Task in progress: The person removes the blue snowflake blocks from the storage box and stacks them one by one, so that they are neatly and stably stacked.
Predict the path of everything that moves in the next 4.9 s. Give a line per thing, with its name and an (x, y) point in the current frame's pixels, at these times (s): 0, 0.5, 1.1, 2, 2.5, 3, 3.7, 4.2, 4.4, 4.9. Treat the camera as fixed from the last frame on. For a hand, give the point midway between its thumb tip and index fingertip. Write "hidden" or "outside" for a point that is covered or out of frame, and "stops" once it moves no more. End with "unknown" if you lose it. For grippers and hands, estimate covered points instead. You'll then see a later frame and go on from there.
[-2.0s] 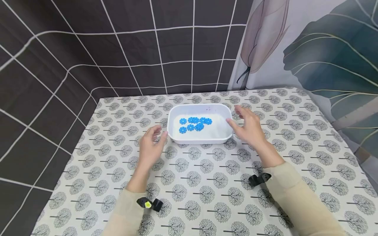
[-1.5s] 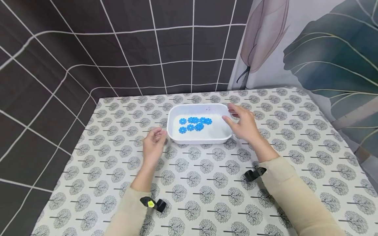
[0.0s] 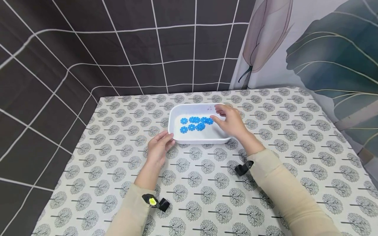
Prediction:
blue snowflake block: (210, 121) (210, 121) (210, 121) (209, 121) (208, 122) (206, 122) (204, 118) (205, 114) (206, 114) (212, 110)
right hand: (215, 111) (210, 111) (208, 115) (211, 121) (209, 123) (208, 124) (205, 118) (207, 115) (208, 115) (213, 111)

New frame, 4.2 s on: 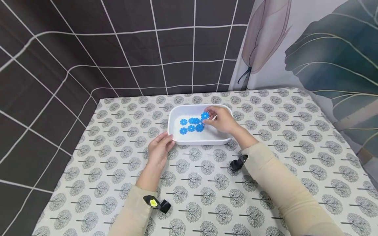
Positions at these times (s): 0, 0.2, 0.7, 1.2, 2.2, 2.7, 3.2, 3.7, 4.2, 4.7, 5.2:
blue snowflake block: (205, 115) (206, 115) (211, 111) (220, 109) (233, 109) (238, 110) (238, 118) (237, 123) stops
right hand: (206, 116) (207, 116) (213, 112) (221, 110) (234, 109) (239, 111) (239, 119) (237, 124) (240, 116) (236, 103) (226, 106)

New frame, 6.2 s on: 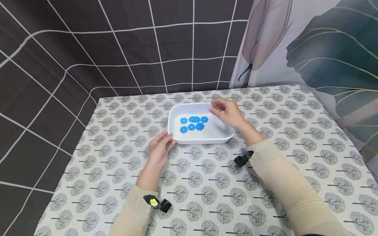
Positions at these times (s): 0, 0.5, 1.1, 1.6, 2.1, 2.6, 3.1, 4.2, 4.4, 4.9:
blue snowflake block: (200, 125) (200, 125) (200, 125) (200, 125) (200, 125) (201, 124) (201, 123) (204, 115) (204, 113) (211, 109)
right hand: (213, 107) (207, 109) (200, 113) (201, 119) (201, 125) (202, 126) (202, 126) (206, 116) (207, 115) (213, 110)

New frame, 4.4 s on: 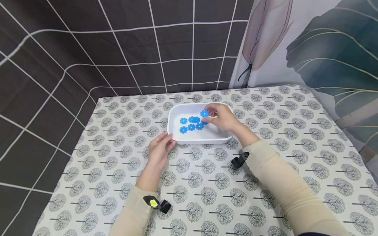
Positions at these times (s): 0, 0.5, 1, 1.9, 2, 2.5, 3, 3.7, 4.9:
blue snowflake block: (204, 113) (211, 109) (218, 108) (229, 106) (230, 106) (235, 107) (238, 109) (238, 117) (237, 121)
right hand: (206, 115) (212, 111) (220, 109) (231, 107) (233, 107) (237, 108) (240, 110) (240, 118) (238, 120)

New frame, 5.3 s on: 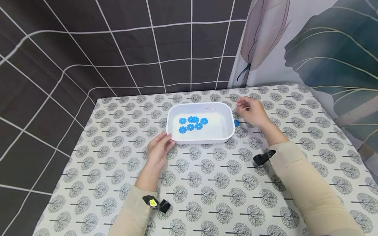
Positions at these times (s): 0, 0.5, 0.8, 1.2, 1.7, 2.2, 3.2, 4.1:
right hand: (240, 105) (230, 102) (225, 103) (218, 105) (208, 108) (204, 110) (206, 121) (205, 124)

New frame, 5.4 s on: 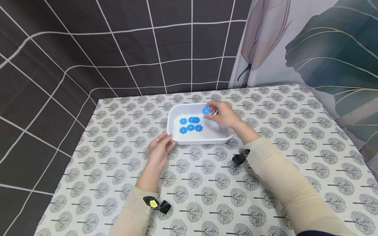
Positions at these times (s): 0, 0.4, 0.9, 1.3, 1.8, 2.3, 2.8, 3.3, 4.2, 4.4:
blue snowflake block: (206, 111) (212, 106) (218, 105) (221, 106) (226, 106) (231, 107) (235, 107) (238, 108) (239, 115) (238, 116)
right hand: (208, 112) (214, 108) (219, 106) (222, 107) (227, 107) (233, 107) (237, 109) (239, 110) (241, 116) (241, 118)

